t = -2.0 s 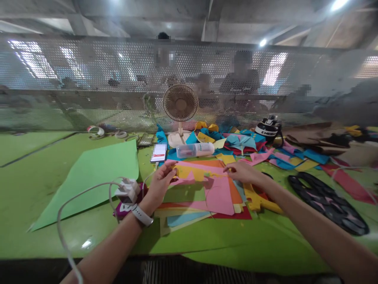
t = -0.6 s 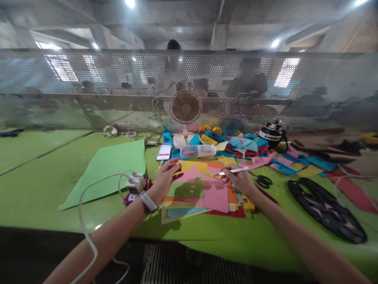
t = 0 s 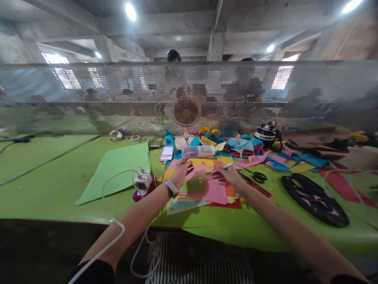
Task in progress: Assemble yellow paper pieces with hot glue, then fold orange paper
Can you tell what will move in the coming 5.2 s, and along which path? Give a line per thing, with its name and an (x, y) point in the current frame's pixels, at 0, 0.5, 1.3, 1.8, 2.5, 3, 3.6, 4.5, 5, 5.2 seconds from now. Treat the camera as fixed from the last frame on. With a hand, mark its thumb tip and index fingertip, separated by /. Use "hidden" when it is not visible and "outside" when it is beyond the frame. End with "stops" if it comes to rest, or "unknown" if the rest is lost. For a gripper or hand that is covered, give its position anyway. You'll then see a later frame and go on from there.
yellow paper piece with dark red triangle: (200, 163) (201, 162) (202, 162) (202, 163) (203, 165) (203, 164) (203, 165) (204, 165) (208, 165) (208, 166)
metal tweezers: (224, 167) (225, 169) (226, 168) (225, 169) (224, 169) (222, 170) (219, 173) (226, 169) (229, 164) (229, 165)
left hand: (193, 160)/(189, 158) (195, 162)/(192, 160) (196, 164)/(193, 161) (195, 164)/(192, 161) (196, 165)/(193, 162) (197, 165)/(193, 162) (198, 165)/(194, 163) (198, 164)/(194, 162) (204, 165)/(201, 160) (204, 165)/(200, 160)
right hand: (215, 166)/(214, 172) (215, 169)/(216, 172) (213, 168)/(215, 170) (215, 167)/(216, 169) (213, 170)/(214, 171) (212, 170)/(214, 171) (210, 174)/(212, 174) (215, 167)/(217, 168) (225, 160)/(226, 162) (224, 160)/(226, 163)

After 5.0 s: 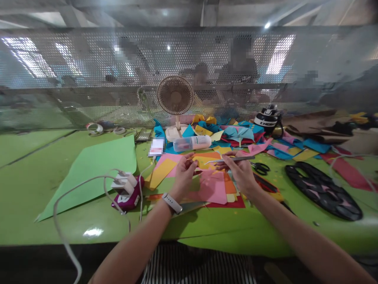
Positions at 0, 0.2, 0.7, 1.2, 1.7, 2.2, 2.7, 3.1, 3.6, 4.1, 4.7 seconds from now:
left hand: (199, 161)/(195, 155) (199, 161)/(195, 155) (201, 163)/(198, 155) (203, 163)/(200, 154) (203, 163)/(199, 155) (203, 163)/(199, 155) (202, 163)/(198, 155) (203, 163)/(199, 154) (203, 163)/(199, 154) (207, 165)/(201, 155) (208, 167)/(197, 151)
right hand: (225, 155)/(226, 157) (224, 155)/(225, 157) (223, 156)/(225, 155) (224, 156)/(225, 155) (224, 156)/(226, 156) (223, 157)/(226, 156) (226, 156)/(227, 156) (225, 156)/(226, 156) (227, 154)/(228, 154) (218, 164)/(216, 157) (217, 166)/(216, 158)

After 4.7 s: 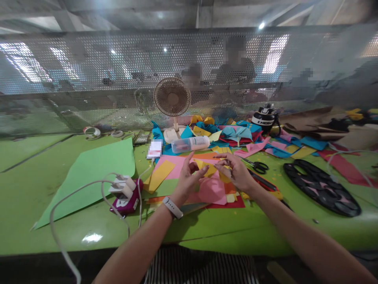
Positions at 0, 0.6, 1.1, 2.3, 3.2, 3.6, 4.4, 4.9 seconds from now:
yellow paper piece with dark red triangle: (206, 167) (199, 164) (199, 165) (172, 149) (173, 153) (177, 153) (182, 155) (186, 157)
metal tweezers: (229, 166) (228, 165) (228, 169) hidden (216, 184) stops
yellow hot glue gun: (247, 195) (247, 195) (247, 195) (247, 195) (247, 195) (247, 195) (249, 166) (230, 163)
thin yellow paper strip: (213, 162) (207, 160) (217, 158) (206, 168) (206, 168) (206, 168) (206, 168) hidden
left hand: (206, 168)/(195, 152) (192, 159)/(186, 151) (210, 172)/(207, 171) (175, 151)/(173, 149) (179, 151)/(176, 150) (187, 155)/(184, 152) (192, 159)/(191, 157) (197, 162)/(197, 162)

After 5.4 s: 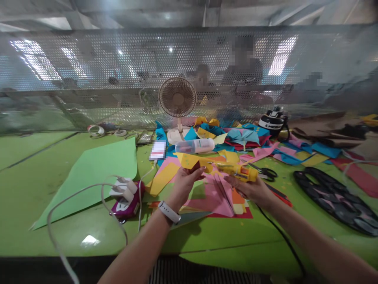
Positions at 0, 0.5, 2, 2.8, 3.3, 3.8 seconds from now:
yellow paper piece with dark red triangle: (194, 162) (194, 162) (194, 162) (194, 162) (193, 162) (180, 156)
yellow hot glue gun: (241, 172) (241, 173) (239, 173) (240, 174) (238, 174) (244, 181)
left hand: (205, 169)/(205, 166) (207, 169)/(206, 165) (207, 170)/(206, 165) (206, 170)/(205, 164) (206, 170)/(205, 166) (192, 160)/(189, 156)
right hand: (224, 181)/(234, 187) (225, 180)/(225, 179) (224, 182)/(225, 182) (225, 181)/(224, 182) (225, 182)/(222, 180) (243, 190)/(244, 183)

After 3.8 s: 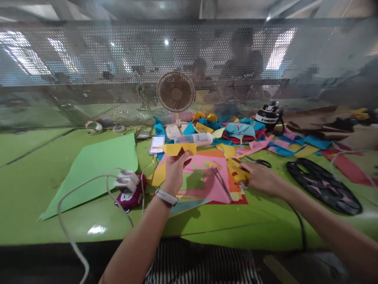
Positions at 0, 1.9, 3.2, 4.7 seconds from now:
yellow paper piece with dark red triangle: (180, 149) (183, 159) (185, 158) (187, 158)
metal tweezers: (222, 182) hidden (233, 169) (227, 179)
yellow hot glue gun: (239, 171) (261, 185) stops
left hand: (191, 152)/(188, 149) (193, 159)/(189, 161) stops

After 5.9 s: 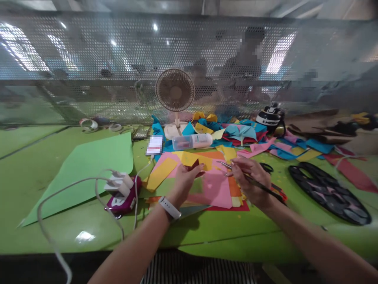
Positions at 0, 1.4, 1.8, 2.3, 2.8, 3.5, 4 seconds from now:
yellow paper piece with dark red triangle: (194, 160) (158, 147) (167, 148) (170, 149) (172, 149) (174, 150) (176, 151)
metal tweezers: (251, 179) (234, 178) (233, 176) (231, 180) (231, 180) (232, 184) (230, 186)
left hand: (206, 166)/(204, 169) (170, 145)/(164, 144) (178, 148)/(174, 147) (180, 149)/(177, 147) (182, 149)/(178, 147) (183, 150)/(180, 149) (186, 152)/(183, 150)
right hand: (233, 169)/(232, 163) (218, 174)/(218, 171) (218, 173)/(218, 170) (217, 175)/(216, 171) (217, 175)/(217, 172) (216, 177)/(215, 174) (215, 180)/(212, 175)

